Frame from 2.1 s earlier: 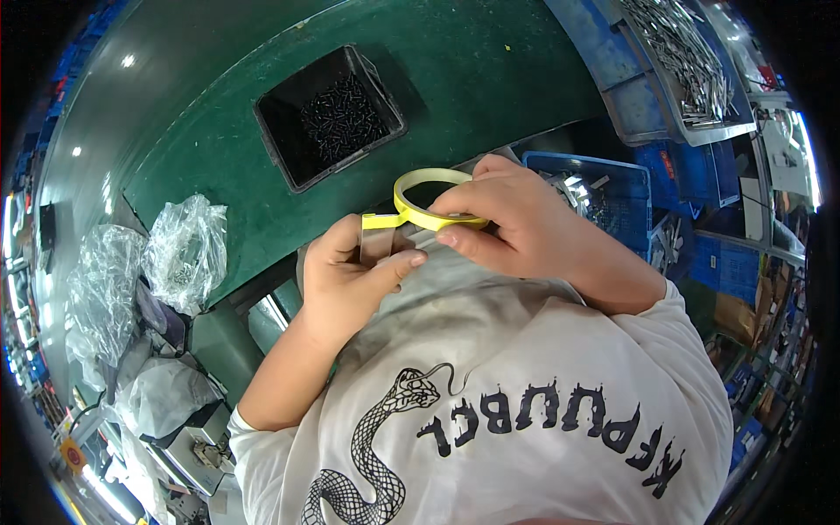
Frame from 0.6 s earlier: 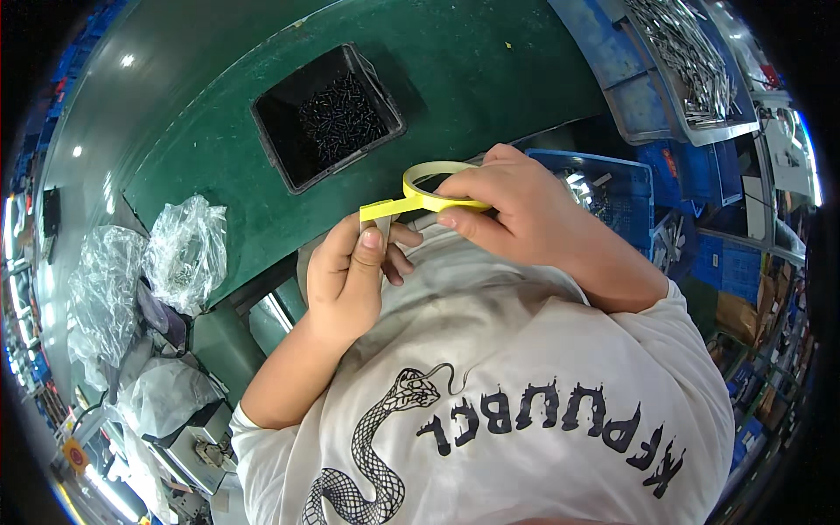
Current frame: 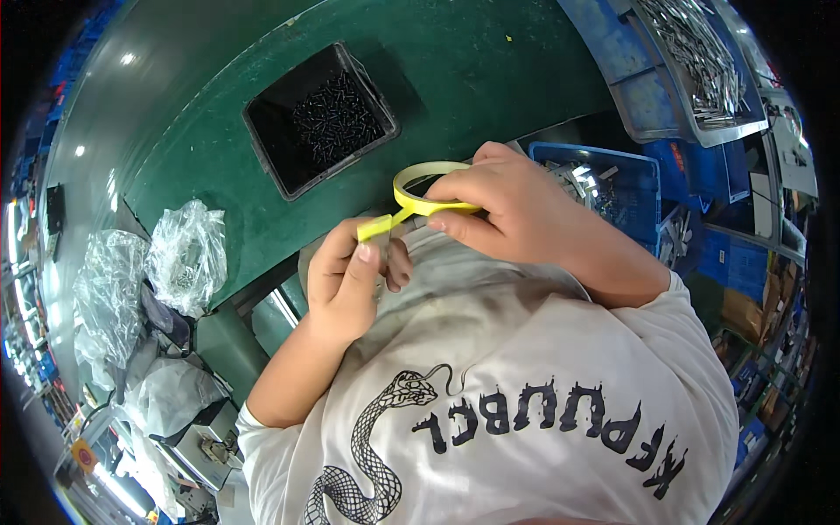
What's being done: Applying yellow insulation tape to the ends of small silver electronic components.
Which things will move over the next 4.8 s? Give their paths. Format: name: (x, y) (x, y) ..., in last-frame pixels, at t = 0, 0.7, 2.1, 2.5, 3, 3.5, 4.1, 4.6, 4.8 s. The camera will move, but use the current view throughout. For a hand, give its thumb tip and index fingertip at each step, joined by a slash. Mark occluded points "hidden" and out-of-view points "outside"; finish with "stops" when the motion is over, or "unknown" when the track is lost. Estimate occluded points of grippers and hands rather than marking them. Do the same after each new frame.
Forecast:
yellow tape roll: (437, 188) (445, 77) (445, 72) (445, 72) (445, 72) (445, 72) (445, 72) (445, 72) (438, 76)
silver metal strip: (377, 252) (376, 201) (373, 228) (494, 246) hidden hidden hidden hidden hidden
silver metal strip: hidden hidden hidden hidden hidden hidden hidden (438, 253) (411, 231)
left hand: (363, 242)/(393, 226) (357, 121)/(376, 136) (325, 160)/(370, 179) (521, 260)/(525, 221) (400, 248)/(403, 222) (409, 245)/(411, 238) (419, 262)/(416, 252) (428, 279)/(420, 265) (415, 254)/(418, 243)
right hand: (444, 223)/(440, 202) (445, 132)/(402, 124) (461, 217)/(442, 178) (482, 276)/(470, 256) (704, 155)/(715, 151) (626, 3)/(630, 4) unknown

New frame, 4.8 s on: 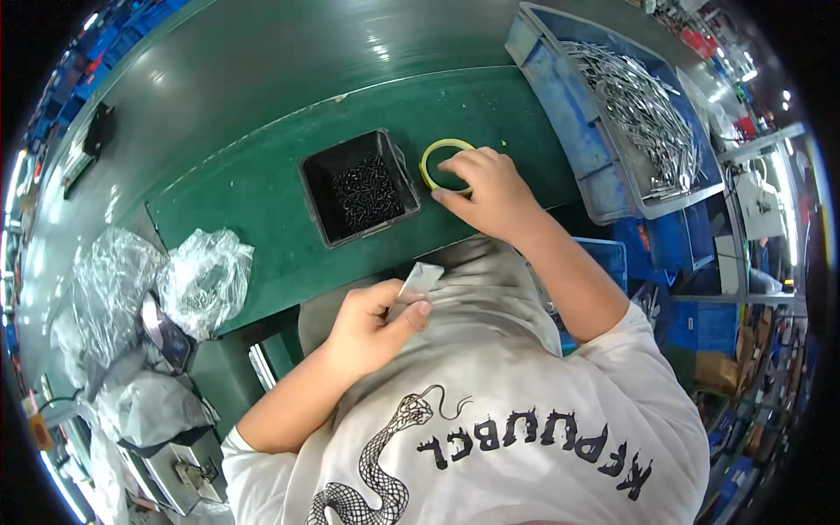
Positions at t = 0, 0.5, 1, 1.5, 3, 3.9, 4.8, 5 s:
yellow tape roll: (449, 167) (454, 245) (441, 264) (444, 268) (458, 276) (459, 279) (442, 264) (441, 263)
silver metal strip: (416, 289) (376, 276) (385, 282) (389, 283) (408, 284) (412, 289) (393, 274) (391, 274)
left hand: (418, 307)/(421, 299) (410, 284)/(404, 282) (420, 298)/(413, 285) (417, 304)/(413, 296) (411, 286)/(416, 287) (417, 293)/(421, 294) (403, 284)/(394, 264) (398, 279)/(400, 264)
right hand: (445, 189)/(449, 176) (470, 279)/(472, 269) (457, 305)/(458, 293) (460, 310)/(458, 297) (440, 283)/(443, 278) (438, 287)/(449, 284) (449, 295)/(428, 270) (449, 294)/(426, 270)

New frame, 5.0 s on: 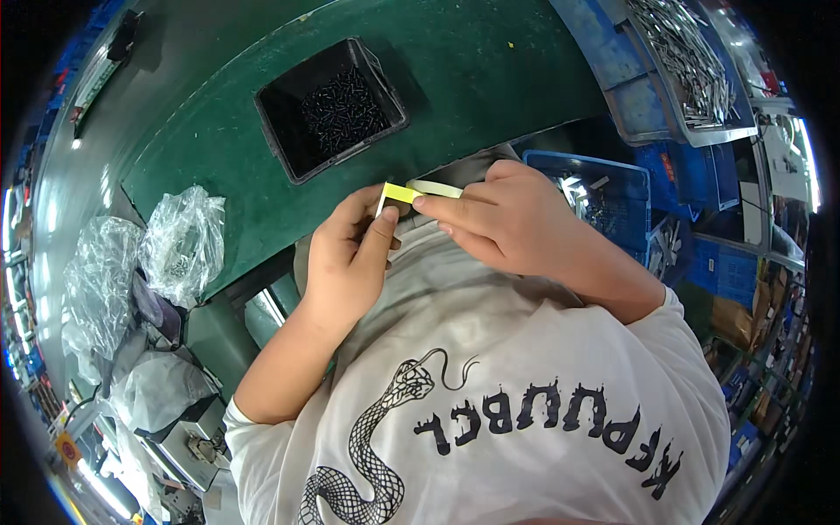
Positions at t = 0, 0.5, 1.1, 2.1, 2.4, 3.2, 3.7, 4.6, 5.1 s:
yellow tape roll: (440, 190) (450, 193) (446, 188) (449, 186) (450, 185) (465, 150) (422, 57) (447, 70) (447, 70)
silver metal strip: (382, 207) (388, 215) (386, 222) (377, 214) (379, 222) (390, 236) (393, 155) (341, 195) (438, 246)
left hand: (390, 213)/(392, 194) (389, 213)/(402, 209) (400, 220)/(396, 217) (374, 209)/(389, 192) (368, 211)/(392, 196) (382, 178)/(397, 189) (359, 75)/(362, 107) (311, 125)/(332, 145) (428, 178)/(431, 205)
right hand: (453, 228)/(421, 201) (458, 219)/(424, 197) (454, 218)/(417, 198) (459, 212)/(424, 192) (461, 214)/(420, 195) (468, 193)/(430, 178) (423, 84)/(394, 75) (456, 161)/(433, 120) (441, 287)/(425, 255)

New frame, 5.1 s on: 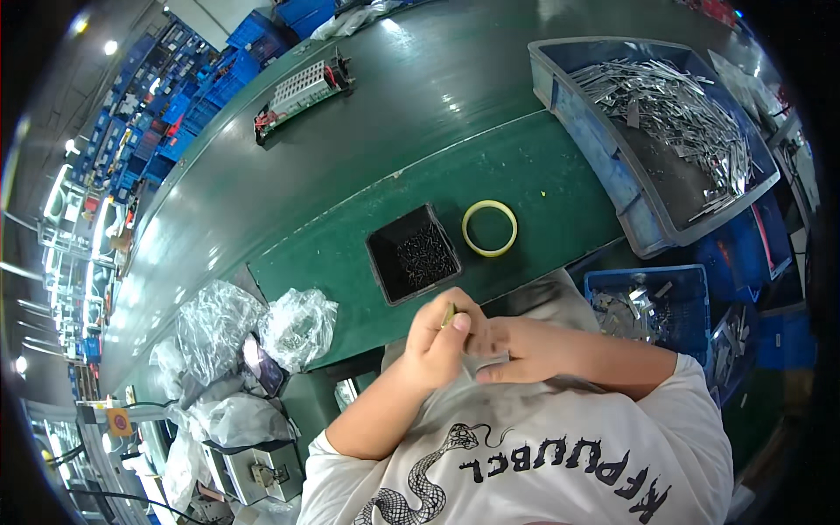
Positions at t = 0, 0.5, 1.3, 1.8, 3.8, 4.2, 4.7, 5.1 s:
yellow tape roll: (490, 228) (490, 228) (490, 228) (490, 228) (490, 228) (490, 228) (503, 233) (472, 308)
silver metal strip: (475, 352) (549, 318) hidden hidden hidden hidden hidden hidden
silver metal strip: hidden hidden hidden hidden (430, 332) (493, 335) (440, 330) (435, 333)
left hand: (461, 310)/(468, 325) (495, 374)/(495, 316) (467, 368)/(468, 356) (462, 360)/(463, 349) (407, 338)/(411, 327) (431, 355)/(418, 327) (442, 347)/(445, 342) (433, 340)/(442, 337)
right hand: (479, 382)/(473, 360) (559, 331)/(556, 319) (651, 121)/(654, 116) (635, 121)/(636, 122) (473, 342)/(472, 318) (484, 350)/(488, 339) (509, 252)/(507, 240) (500, 331)/(502, 321)

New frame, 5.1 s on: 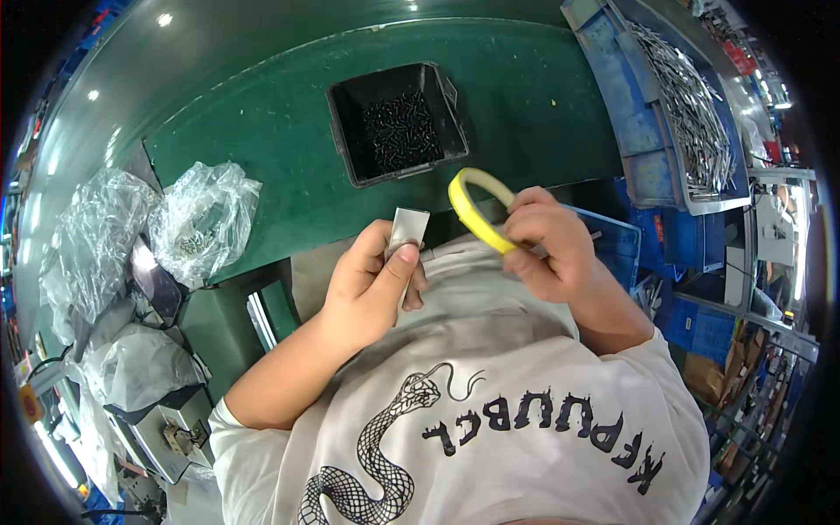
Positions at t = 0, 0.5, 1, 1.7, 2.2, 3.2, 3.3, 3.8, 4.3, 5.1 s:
yellow tape roll: (487, 210) (464, 228) (465, 227) (458, 229) (456, 233) (471, 221) (471, 222) (464, 222) (474, 223) (472, 220)
silver metal strip: (407, 236) (414, 245) (415, 248) (406, 248) (400, 249) (411, 275) (410, 275) (407, 239) (392, 244) (392, 271)
left hand: (407, 245)/(415, 243) (417, 258)/(422, 256) (422, 261)/(421, 264) (426, 254)/(419, 262) (419, 244)/(419, 269) (399, 247)/(403, 228) (405, 252)/(401, 226) (413, 257)/(396, 230) (391, 246)/(389, 234) (396, 252)/(389, 237)
right hand: (504, 247)/(510, 234) (484, 276)/(491, 257) (482, 275)/(488, 254) (474, 276)/(480, 256) (469, 280)/(471, 262) (473, 268)/(452, 244) (471, 267)/(451, 244) (465, 269)/(444, 242) (471, 262)/(452, 230) (469, 262)/(446, 238)

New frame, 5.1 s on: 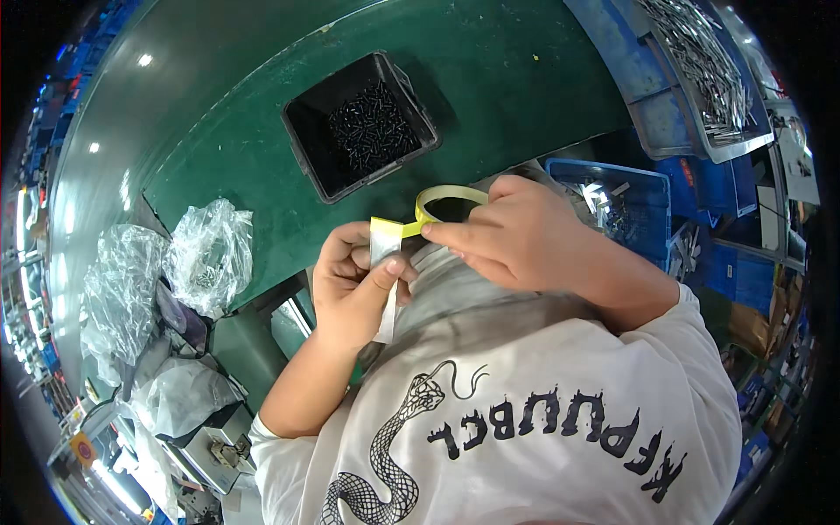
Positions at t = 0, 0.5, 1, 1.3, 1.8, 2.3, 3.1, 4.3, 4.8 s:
yellow tape roll: (455, 211) (494, 168) (510, 151) (510, 131) (475, 74) (465, 71) (472, 93) stops
silver metal strip: (386, 276) (407, 259) (415, 243) (414, 228) (408, 183) (418, 172) (376, 213) (625, 218) hidden
left hand: (387, 256)/(378, 242) (371, 214)/(415, 206) (370, 181)/(419, 183) (382, 156)/(407, 159) (374, 98)/(390, 117) (377, 89)/(385, 116) (310, 132)/(360, 144) (420, 274)/(419, 239) (425, 271)/(421, 253)
right hand: (467, 252)/(436, 233) (493, 230)/(456, 210) (506, 210)/(468, 190) (503, 190)/(462, 169) (463, 118)/(433, 106) (447, 110)/(423, 99) (486, 173)/(464, 136) (632, 234)/(635, 224) (696, 33)/(701, 33)

